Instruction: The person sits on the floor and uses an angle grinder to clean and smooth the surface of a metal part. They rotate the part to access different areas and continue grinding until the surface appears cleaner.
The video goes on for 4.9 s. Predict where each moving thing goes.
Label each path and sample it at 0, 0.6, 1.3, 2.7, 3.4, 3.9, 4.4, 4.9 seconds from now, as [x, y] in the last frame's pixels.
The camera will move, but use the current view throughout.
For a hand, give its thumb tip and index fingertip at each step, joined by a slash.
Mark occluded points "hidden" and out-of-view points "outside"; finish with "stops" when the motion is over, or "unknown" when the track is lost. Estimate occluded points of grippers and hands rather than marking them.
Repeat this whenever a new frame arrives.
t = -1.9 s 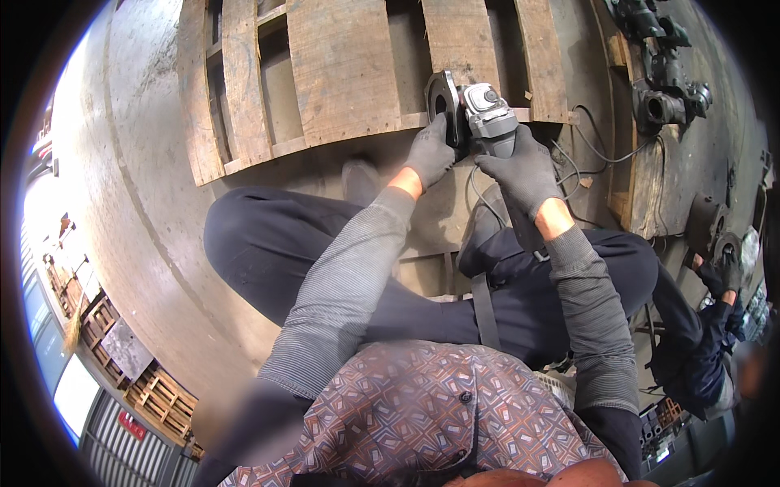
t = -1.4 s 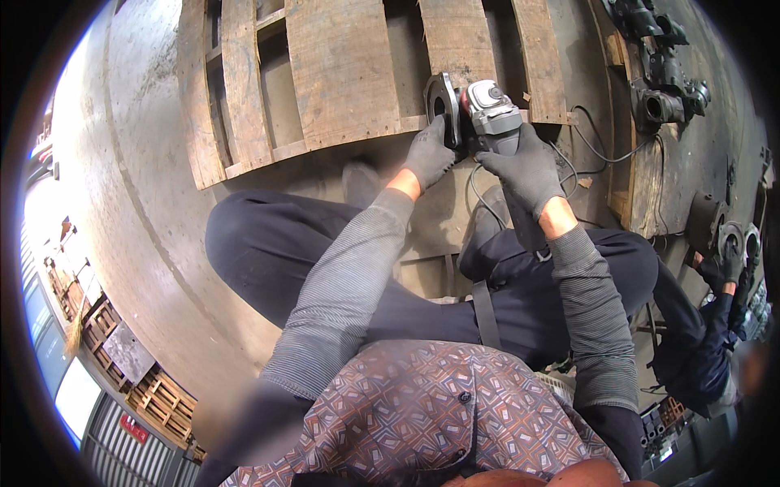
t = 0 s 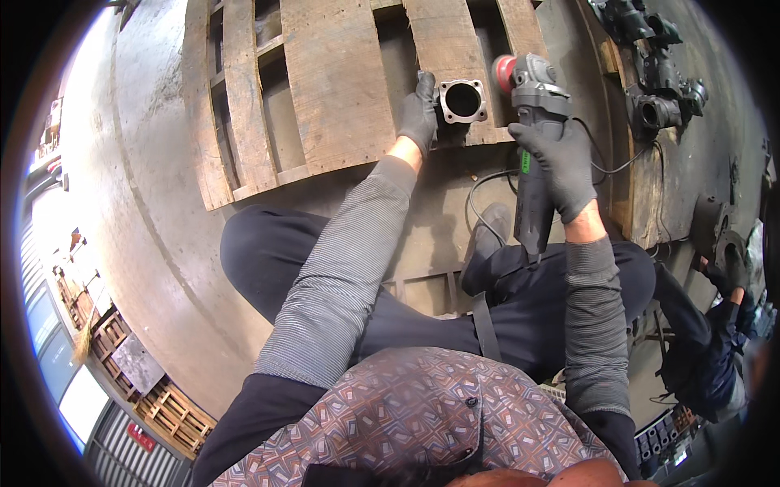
black and silver angle grinder: [539, 136] [508, 134] [508, 132] [494, 126] [495, 129] [491, 137] [494, 160] [501, 169]
left hand: [430, 70]/[433, 89] [530, 212]/[506, 188] [536, 206]/[507, 175] [528, 196]/[498, 174] [525, 202]/[500, 178] [524, 212]/[494, 176] [522, 239]/[492, 205] [522, 244]/[502, 214]
right hand: [516, 129]/[527, 119] [482, 135]/[514, 125] [481, 124]/[511, 120] [468, 124]/[497, 113] [470, 127]/[496, 113] [463, 140]/[498, 121] [467, 164]/[503, 143] [473, 172]/[502, 152]

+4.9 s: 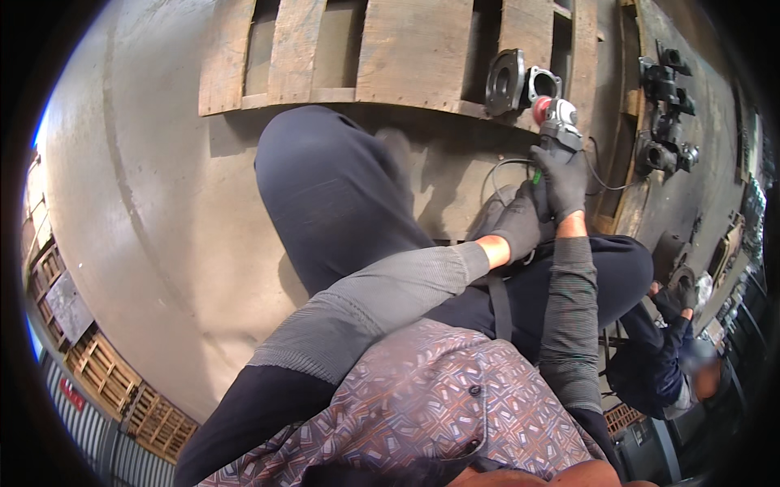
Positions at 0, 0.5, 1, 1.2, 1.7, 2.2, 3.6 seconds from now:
black and silver angle grinder: [553, 156] [548, 147] [551, 150] [557, 150] [561, 159] [565, 144] [568, 131]
left hand: [560, 223]/[540, 194] [560, 213]/[535, 175] [558, 214]/[533, 183] [565, 217]/[536, 186] [565, 223]/[538, 190] [568, 208]/[539, 172] [571, 192]/[542, 157]
right hand: [532, 151]/[550, 143] [530, 138]/[553, 132] [532, 138]/[552, 135] [534, 144]/[552, 138] [545, 151]/[561, 150] [548, 134]/[565, 135] [551, 116]/[564, 121]

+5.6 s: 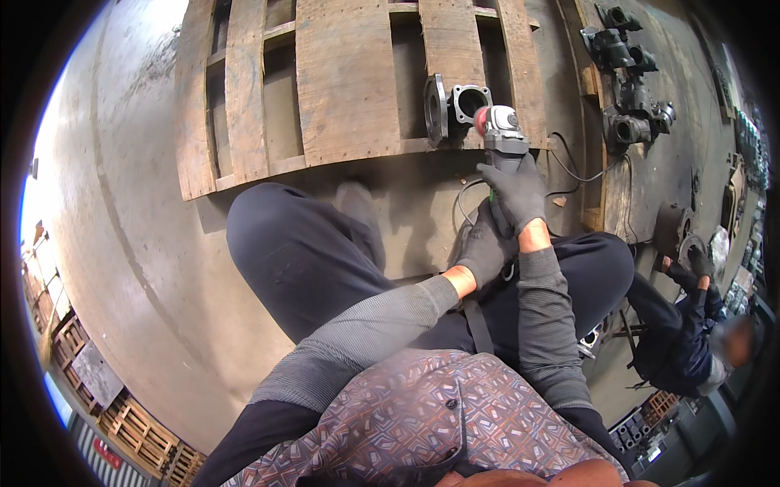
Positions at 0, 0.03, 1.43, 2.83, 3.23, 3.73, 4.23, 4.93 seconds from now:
black and silver angle grinder: [505, 168] [503, 167] [571, 127] [499, 144] [494, 143] [503, 142] stops
left hand: [524, 234]/[494, 204] [523, 234]/[493, 204] [445, 88]/[435, 108] [428, 97]/[431, 109] stops
right hand: [481, 168]/[510, 159] [480, 169]/[509, 159] [566, 100]/[562, 100] [475, 143]/[500, 134] [473, 143]/[497, 134] [480, 140]/[506, 130] stops

